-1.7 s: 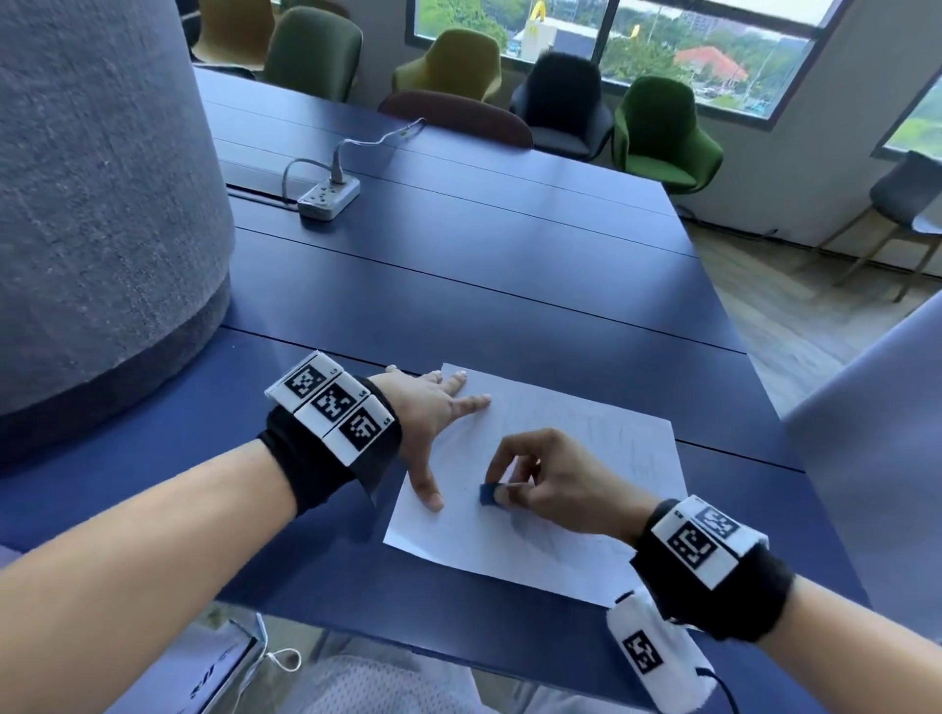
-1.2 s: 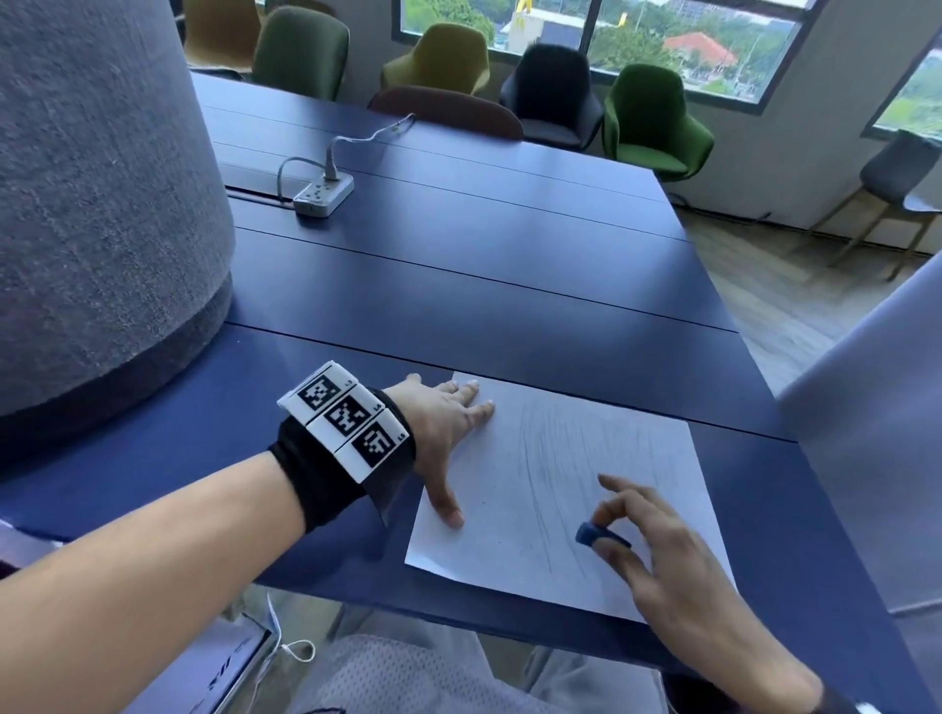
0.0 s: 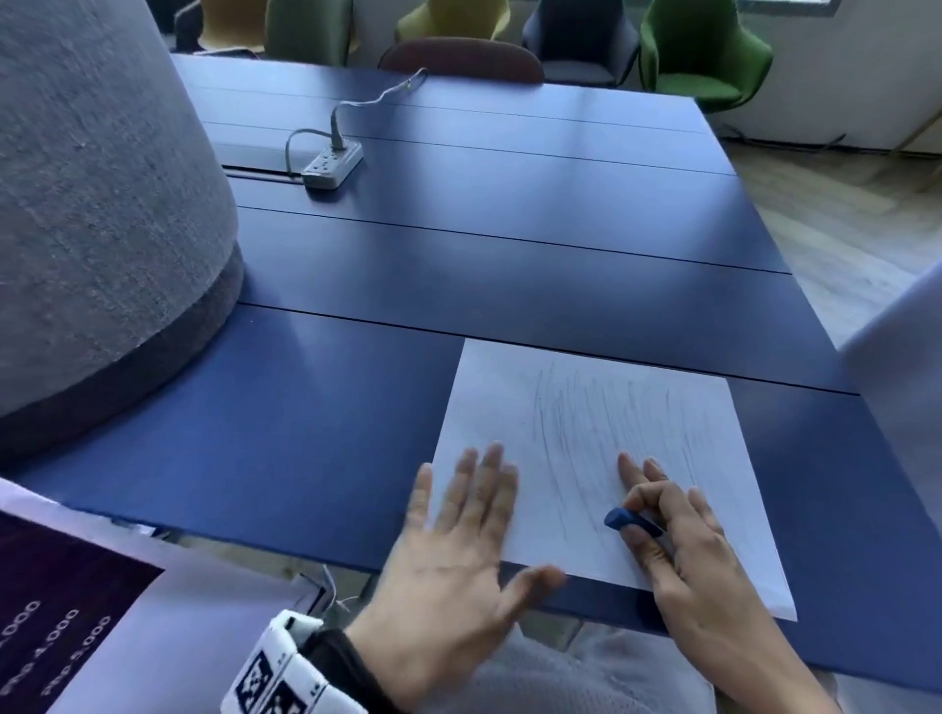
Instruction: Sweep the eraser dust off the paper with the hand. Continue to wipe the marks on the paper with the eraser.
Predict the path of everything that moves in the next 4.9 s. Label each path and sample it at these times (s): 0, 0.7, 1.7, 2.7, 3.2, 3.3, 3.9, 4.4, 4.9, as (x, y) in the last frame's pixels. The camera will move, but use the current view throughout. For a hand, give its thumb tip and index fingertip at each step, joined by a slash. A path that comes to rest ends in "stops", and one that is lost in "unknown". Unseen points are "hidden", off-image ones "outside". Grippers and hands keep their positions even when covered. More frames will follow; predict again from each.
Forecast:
small blue eraser: (624, 520) (622, 519) (620, 520) (619, 519) (618, 519) (616, 518) (580, 376) (548, 371) (553, 355)
left hand: (557, 562)/(506, 463) (498, 431)/(434, 351) (543, 417)/(483, 350) (562, 517)/(552, 417) (520, 520)/(524, 430) (512, 460)/(489, 374) (517, 447)/(518, 374) (515, 447)/(520, 368) (506, 466)/(518, 370)
right hand: (617, 527)/(618, 530) (617, 526)/(621, 530) (612, 528)/(617, 531) (612, 529)/(620, 530) (609, 528)/(617, 532) (606, 527)/(616, 531) (582, 378)/(589, 378) (559, 372)/(555, 372) (558, 355)/(556, 353)

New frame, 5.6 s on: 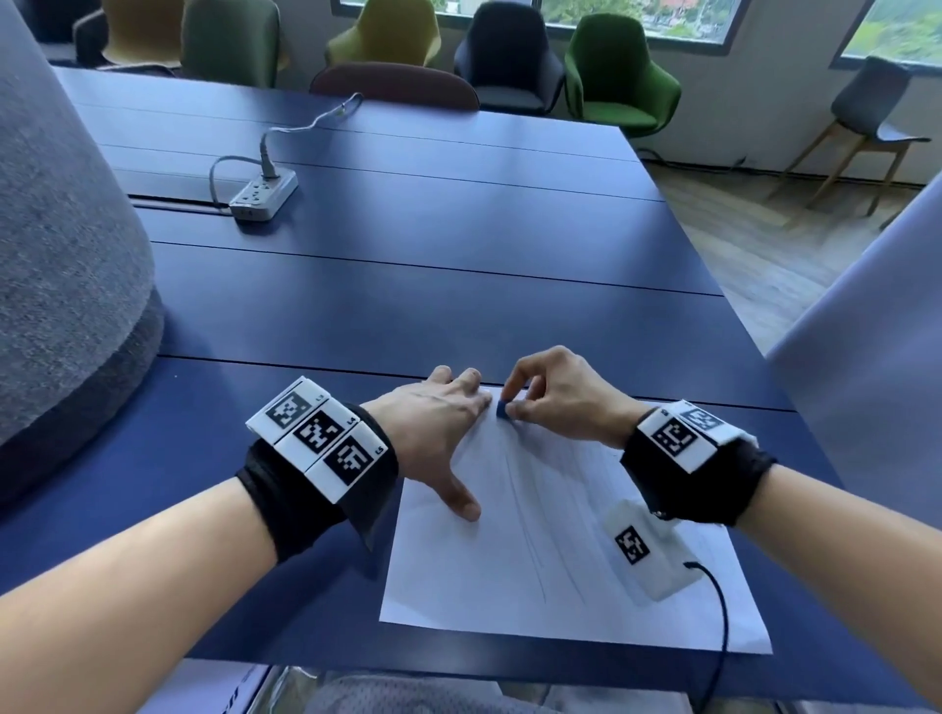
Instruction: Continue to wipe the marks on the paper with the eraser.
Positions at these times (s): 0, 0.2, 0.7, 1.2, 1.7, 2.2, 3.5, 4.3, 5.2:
small blue eraser: (503, 409) (494, 427) (501, 428) (506, 466) (514, 404) (509, 446) (516, 512) (510, 475) (537, 561)
left hand: (480, 518)/(484, 411) (481, 519)/(489, 410) (477, 518)/(480, 414) (477, 518)/(480, 415) (475, 519)/(482, 414) (473, 518)/(478, 418) (475, 521)/(508, 409) (476, 518)/(507, 413) (465, 560)/(515, 409)
right hand: (509, 411)/(503, 410) (503, 428)/(492, 426) (511, 431)/(501, 432) (518, 463)/(505, 463) (523, 406)/(515, 405) (516, 444)/(508, 442) (524, 509)/(513, 510) (523, 473)/(509, 473) (547, 555)/(536, 560)

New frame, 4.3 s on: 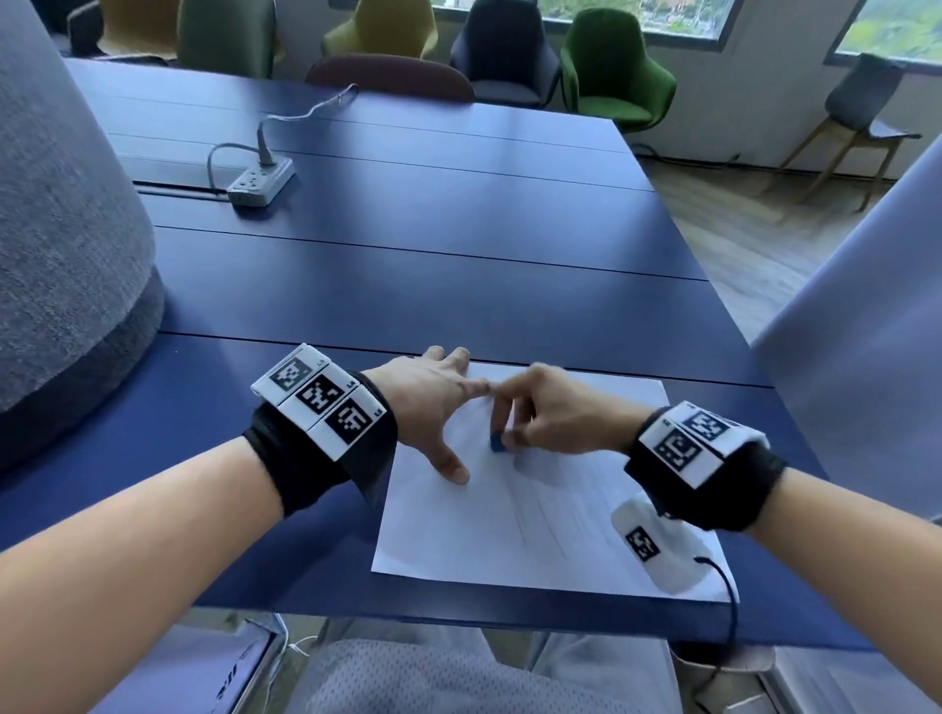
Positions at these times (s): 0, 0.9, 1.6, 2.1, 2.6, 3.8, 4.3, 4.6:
small blue eraser: (497, 442) (522, 519) (531, 555) (526, 512) (492, 443) (504, 485) (493, 404) (492, 435)
left hand: (465, 483)/(496, 388) (455, 520)/(504, 382) (452, 518)/(478, 371) (456, 516)/(474, 366) stops
right hand: (510, 440)/(497, 440) (531, 514)/(520, 518) (542, 544)/(527, 548) (537, 506)/(529, 508) (504, 445)/(491, 444) (513, 477)/(502, 476) (499, 403)/(493, 399) (501, 432)/(493, 431)

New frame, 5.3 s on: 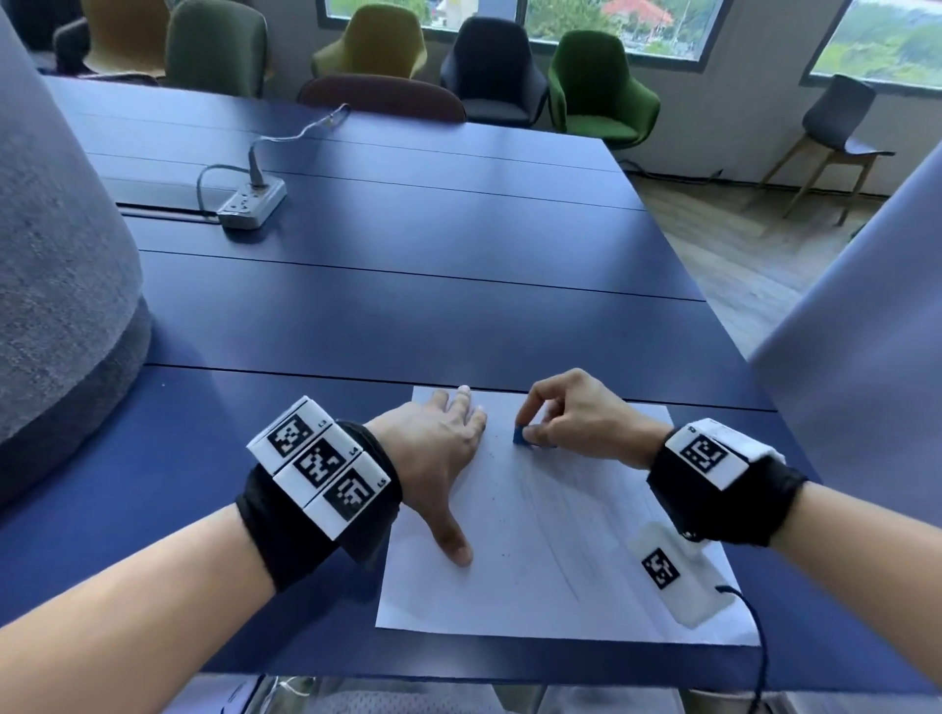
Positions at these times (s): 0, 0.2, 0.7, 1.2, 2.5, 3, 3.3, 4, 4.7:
small blue eraser: (521, 434) (525, 415) (533, 410) (522, 449) (517, 450) (511, 489) (519, 504) (532, 493) (537, 529)
left hand: (465, 561)/(483, 402) (465, 561)/(485, 403) (461, 562)/(489, 401) (461, 561)/(502, 402) (462, 562)/(501, 402) (461, 561)/(500, 403) (460, 561)/(495, 401) (460, 561)/(497, 401) (461, 563)/(504, 405)
right hand: (526, 431)/(522, 429) (530, 414)/(526, 411) (538, 407)/(533, 405) (528, 449)/(521, 448) (526, 450)/(516, 452) (515, 484)/(504, 482) (524, 500)/(516, 501) (538, 491)/(531, 490) (544, 525)/(530, 524)

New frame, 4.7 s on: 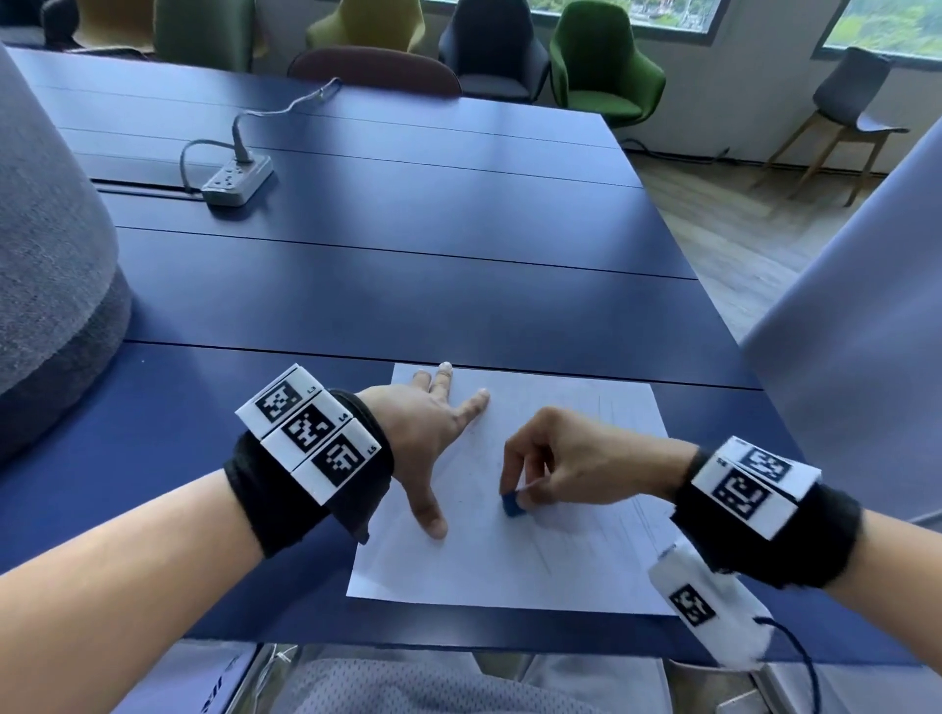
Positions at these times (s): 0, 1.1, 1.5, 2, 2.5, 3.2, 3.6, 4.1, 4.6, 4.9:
small blue eraser: (512, 504) (520, 507) (538, 540) (507, 394) (509, 430) (507, 452) (513, 500) (506, 515) (505, 396) (503, 407)
right hand: (519, 499)/(505, 498) (532, 502)/(515, 506) (550, 534)/(535, 538) (513, 393)/(501, 391) (515, 427)/(505, 426) (515, 452)/(506, 451) (519, 490)/(509, 494) (516, 513)/(505, 515) (507, 396)/(505, 392) (510, 407)/(503, 404)

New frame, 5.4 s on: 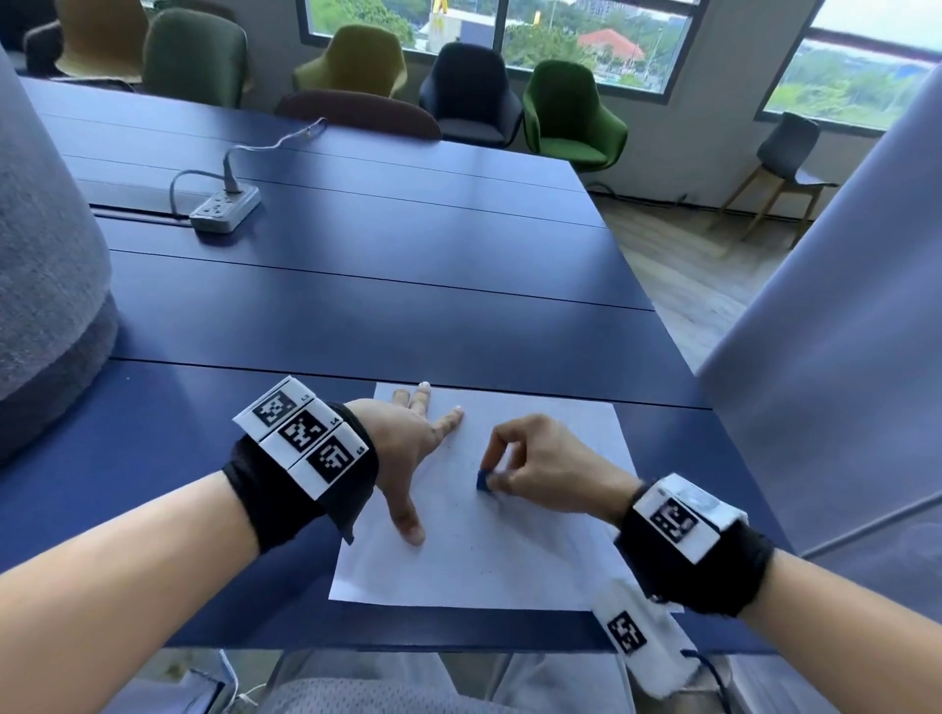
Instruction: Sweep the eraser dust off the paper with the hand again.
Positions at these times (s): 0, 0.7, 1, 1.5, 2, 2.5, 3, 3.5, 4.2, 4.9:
small blue eraser: (484, 481) (595, 547) (596, 550) (608, 554) (606, 560) stops
left hand: (411, 545)/(457, 399) (531, 636)/(499, 467) (538, 641)/(491, 542) (559, 620)/(493, 546) (426, 567)/(347, 523) (533, 485)/(486, 408) (451, 466)/(392, 403) (458, 485)/(410, 412) (509, 583)/(501, 489) (473, 482)/(460, 406)
right hand: (491, 479)/(485, 478) (585, 563)/(583, 554) (588, 568)/(585, 558) (598, 573)/(604, 575) (598, 579)/(604, 578) (592, 580)/(601, 580) (595, 578)/(601, 575) (594, 580)/(603, 577) (598, 579)/(606, 578) (597, 577)/(599, 574)

